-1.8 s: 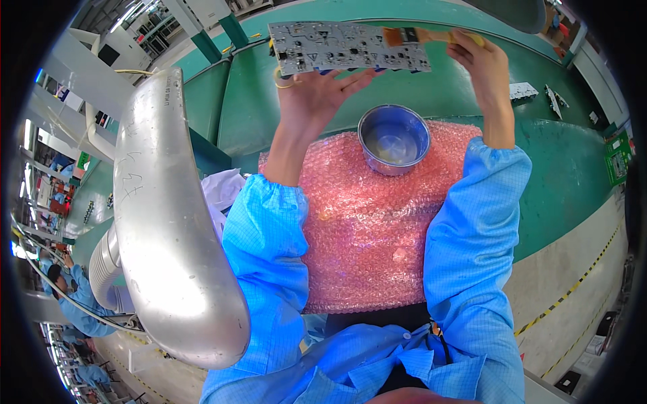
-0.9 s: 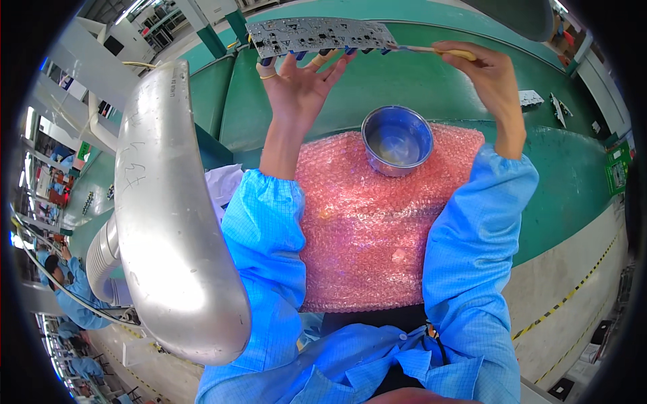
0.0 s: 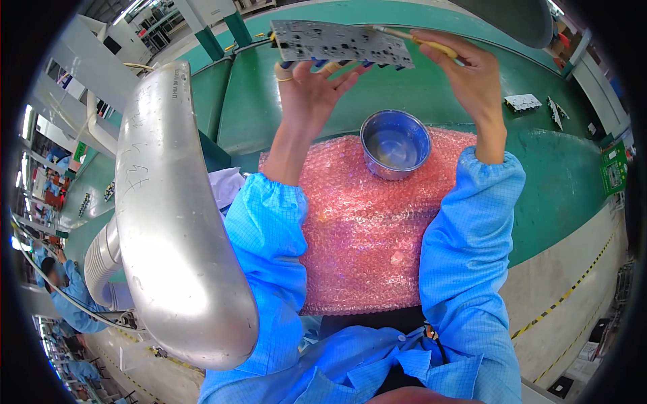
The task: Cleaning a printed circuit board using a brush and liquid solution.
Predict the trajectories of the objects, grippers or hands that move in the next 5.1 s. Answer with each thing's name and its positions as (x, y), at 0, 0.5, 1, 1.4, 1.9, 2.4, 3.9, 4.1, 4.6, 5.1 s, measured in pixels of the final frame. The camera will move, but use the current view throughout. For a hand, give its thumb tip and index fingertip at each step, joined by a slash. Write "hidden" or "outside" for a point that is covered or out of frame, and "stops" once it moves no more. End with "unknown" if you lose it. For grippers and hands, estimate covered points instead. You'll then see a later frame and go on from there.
long white circuit board: (342, 43) (313, 57) (338, 54) (351, 55) (343, 56) (357, 51) (474, 132) stops
flat brush with yellow handle: (417, 39) (405, 59) (397, 38) (383, 40) (379, 52) (383, 48) (360, 54) (365, 54) (299, 49) (306, 53)
left hand: (273, 50)/(323, 42) (283, 54)/(317, 42) (303, 53)/(329, 46) (309, 56)/(336, 52) (309, 57)/(332, 55) (310, 54)/(336, 46) (347, 68)/(344, 47) (353, 64)/(348, 46) (293, 53)/(283, 43) (292, 53)/(287, 47)
right hand: (425, 50)/(419, 36) (416, 64)/(409, 49) (408, 56)/(404, 36) (401, 57)/(395, 37) (396, 59)/(388, 39) (422, 37)/(411, 31) (366, 66)/(371, 34) (372, 69)/(384, 26) (434, 338)/(428, 326) (421, 309)/(421, 303)

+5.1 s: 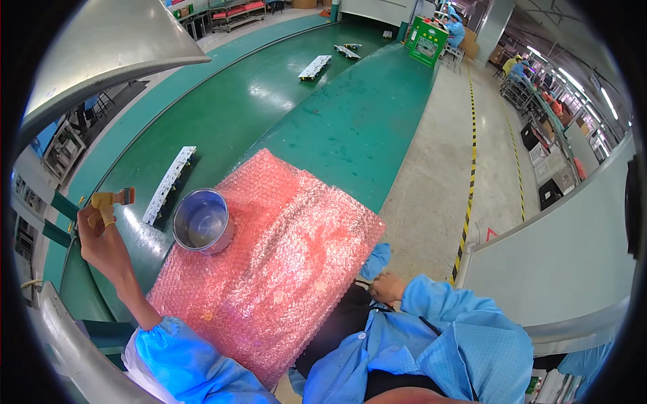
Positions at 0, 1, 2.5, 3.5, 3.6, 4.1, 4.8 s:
right hand: (378, 294)/(374, 291) (383, 302)/(375, 301) (373, 301)/(368, 293) (385, 304)/(387, 300) (384, 303)/(386, 299) (385, 301)/(386, 293) (375, 309)/(376, 307)

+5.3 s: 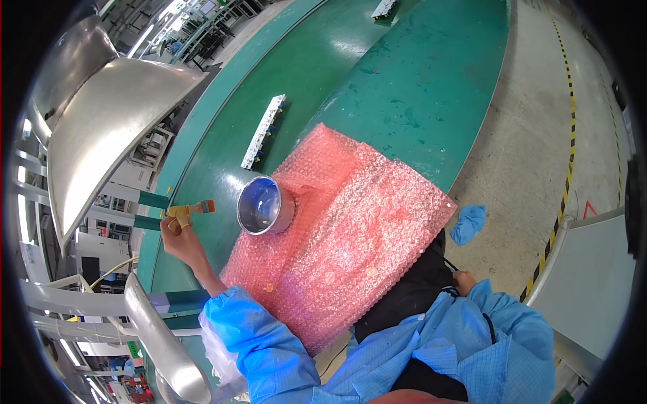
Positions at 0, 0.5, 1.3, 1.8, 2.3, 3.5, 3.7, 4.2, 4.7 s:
black smartphone: hidden hidden hidden (478, 286) (484, 283) (480, 280) (474, 278) (459, 273) hidden
right hand: (453, 285)/(453, 281) (462, 288)/(463, 277) (470, 292)/(463, 277) (489, 288)/(481, 273) (485, 289)/(476, 282) (469, 268)/(469, 283) unknown

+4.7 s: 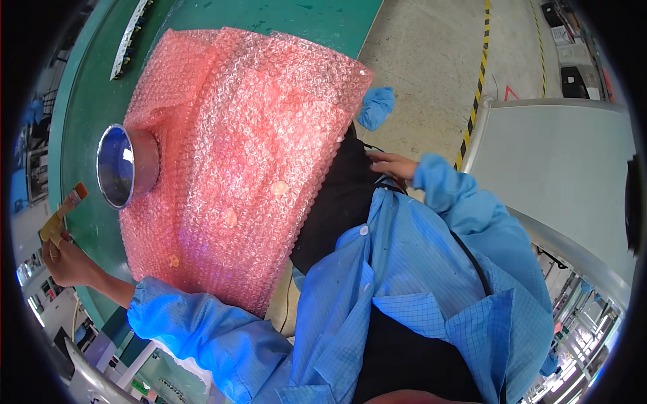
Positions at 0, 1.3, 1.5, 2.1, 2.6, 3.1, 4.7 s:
flat brush with yellow handle: (62, 211) (63, 263) (69, 275) (64, 291) (84, 222) (78, 250) (106, 287)
blue fabric work cap: (376, 107) (376, 107) (376, 107) (375, 110) (380, 99) (416, 82) outside
left hand: (53, 228)/(53, 231) (54, 261)/(58, 267) (56, 278)/(60, 283) (61, 302)/(61, 305) (89, 235)/(89, 237) (89, 283)/(83, 285) unknown
right hand: (374, 159)/(372, 151) (369, 180)/(368, 177) (367, 136)/(365, 132) (366, 135)/(370, 126) (390, 99)/(396, 92) (431, 67)/(425, 69) unknown

